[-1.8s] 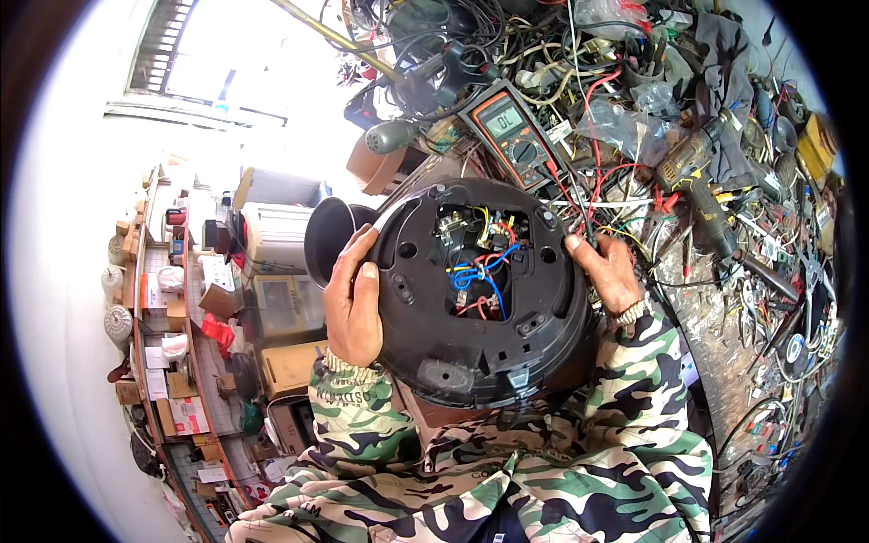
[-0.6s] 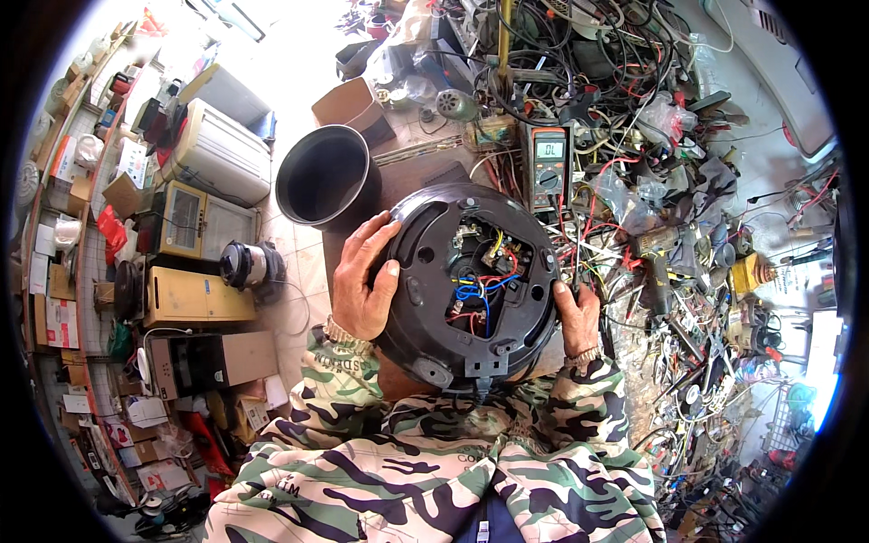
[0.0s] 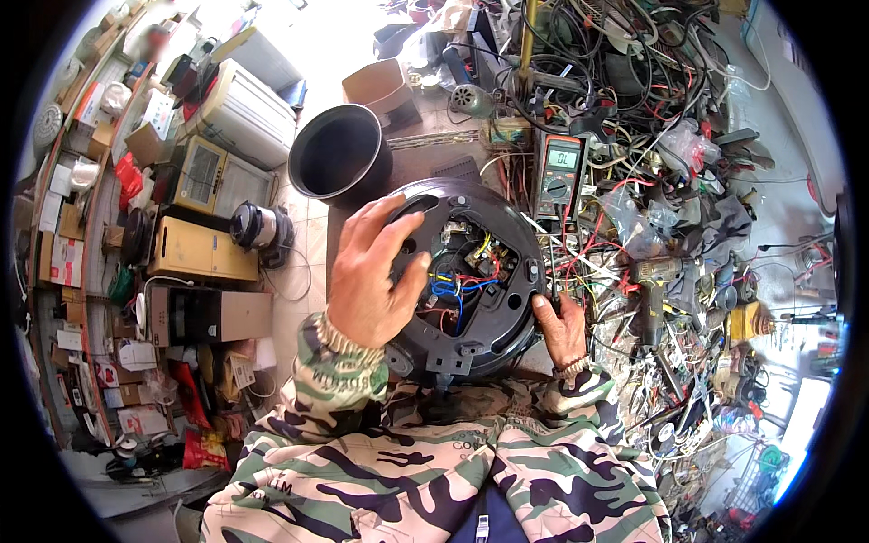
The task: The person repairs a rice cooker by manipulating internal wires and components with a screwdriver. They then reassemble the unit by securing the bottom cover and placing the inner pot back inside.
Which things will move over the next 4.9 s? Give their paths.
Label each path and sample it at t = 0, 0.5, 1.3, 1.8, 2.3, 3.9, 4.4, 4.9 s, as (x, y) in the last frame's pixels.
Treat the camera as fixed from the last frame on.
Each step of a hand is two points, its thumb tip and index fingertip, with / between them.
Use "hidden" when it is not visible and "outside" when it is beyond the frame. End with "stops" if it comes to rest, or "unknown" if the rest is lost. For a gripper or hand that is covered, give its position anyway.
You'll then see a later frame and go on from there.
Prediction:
red-handled screwdriver: (555, 299) (542, 326) (486, 286) (479, 304) stops
right hand: (533, 296)/(537, 304) (529, 331)/(537, 298) (488, 324)/(485, 289) (468, 317)/(473, 281) (477, 314)/(473, 286) stops

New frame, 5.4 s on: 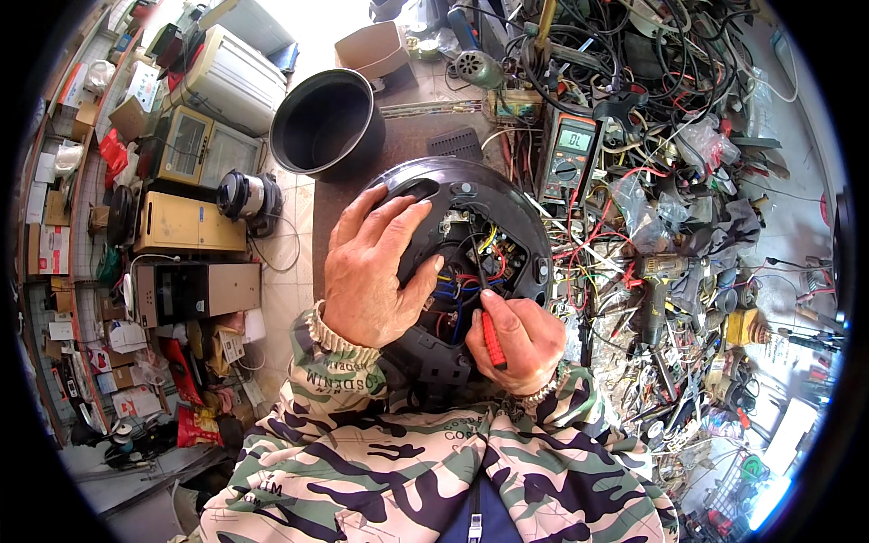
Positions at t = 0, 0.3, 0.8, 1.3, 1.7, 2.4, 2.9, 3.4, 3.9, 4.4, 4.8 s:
red-handled screwdriver: (489, 315) (490, 317) (488, 314) (487, 316) (486, 316) (486, 316) (488, 315) (510, 324) (516, 333) (525, 347) (521, 349)
right hand: (480, 316)/(483, 288) (483, 318)/(485, 292) (478, 316)/(481, 287) (477, 315)/(479, 290) (477, 315)/(479, 291) (479, 311)/(480, 288) (479, 313)/(483, 290) (497, 332)/(509, 307) (503, 344)/(518, 317) (515, 364)/(530, 335) (515, 367)/(529, 337)

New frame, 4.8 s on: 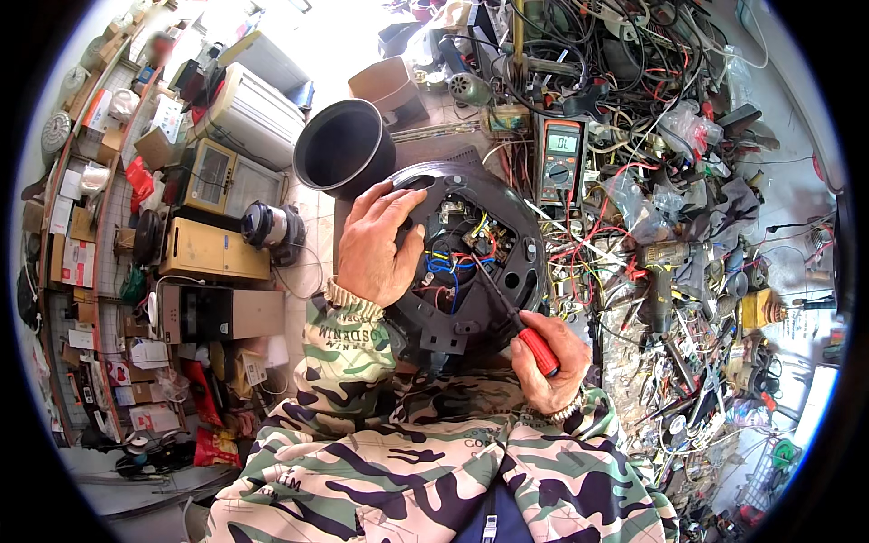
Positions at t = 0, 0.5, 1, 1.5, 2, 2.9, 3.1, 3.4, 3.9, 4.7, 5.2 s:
red-handled screwdriver: (519, 324) (520, 322) (522, 319) (522, 320) (522, 319) (530, 318) (532, 316) (535, 316) (528, 329) (525, 349) (531, 354)
right hand: (515, 343)/(525, 312) (516, 342)/(526, 310) (517, 340)/(527, 309) (516, 341)/(526, 310) (518, 340)/(526, 310) (529, 338)/(535, 310) (534, 335)/(537, 310) (535, 334)/(538, 310) (525, 350)/(530, 327) (514, 368)/(526, 350) (523, 371)/(534, 353)

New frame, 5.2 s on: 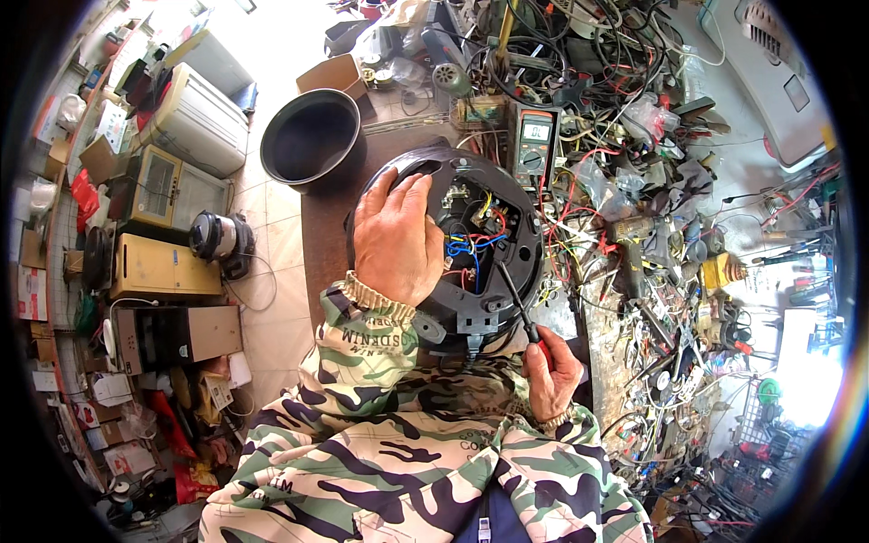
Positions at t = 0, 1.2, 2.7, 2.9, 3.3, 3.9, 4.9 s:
red-handled screwdriver: (531, 330) (540, 307) (532, 318) (529, 319) (523, 322) stops
left hand: (421, 221)/(423, 178) (414, 227)/(417, 181) (408, 227)/(413, 180) stops
right hand: (528, 347)/(533, 329) (530, 322)/(536, 312) (522, 328)/(527, 325) (520, 330)/(524, 326) (515, 331)/(517, 326) (513, 335)/(515, 329) (510, 336)/(513, 331)

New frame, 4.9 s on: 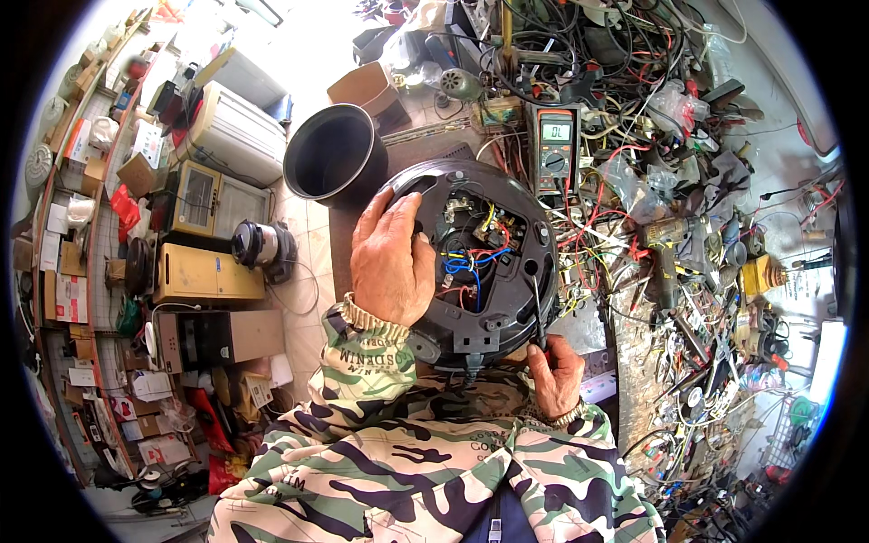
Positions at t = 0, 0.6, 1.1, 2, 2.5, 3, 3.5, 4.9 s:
red-handled screwdriver: (542, 337) (544, 335) (544, 335) (545, 336) (545, 335) (581, 294) (526, 191) (514, 172)
right hand: (529, 349)/(534, 343) (530, 346)/(534, 343) (532, 346)/(535, 341) (532, 344)/(535, 342) (532, 344)/(535, 341) (573, 308)/(593, 289) (528, 184)/(546, 146) (509, 164)/(527, 128)

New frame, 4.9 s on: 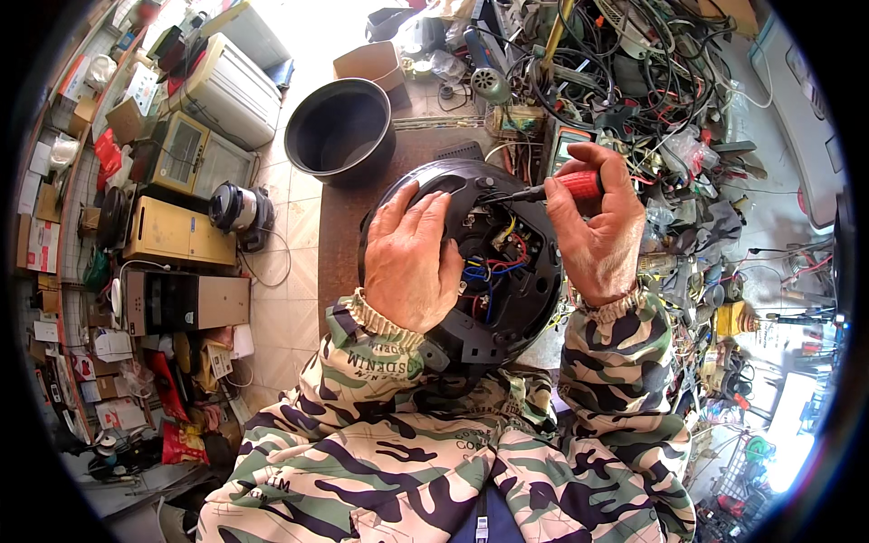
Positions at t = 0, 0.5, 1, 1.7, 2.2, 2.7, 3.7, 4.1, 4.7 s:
black rice cooker body: (462, 266) (460, 266) (459, 266) (461, 263) (458, 255) (457, 252) (481, 264) (477, 265) (473, 271)
red-handled screwdriver: (549, 191) (543, 192) (544, 191) (532, 184) (497, 188) (499, 190) hidden hidden hidden
left hand: (442, 245)/(441, 191) (442, 246)/(441, 192) (443, 246)/(441, 191) (448, 251)/(445, 193) (449, 269)/(450, 206) (452, 262)/(452, 201) (451, 233)/(471, 206) (452, 224)/(469, 204) (457, 221)/(474, 163)
right hand: (547, 183)/(569, 150) (548, 189)/(562, 151) (549, 185)/(560, 150) (544, 149)/(502, 149) (558, 130)/(563, 198) (555, 135)/(552, 182) (512, 317)/(525, 292) (512, 319)/(522, 291) (511, 319)/(518, 291)

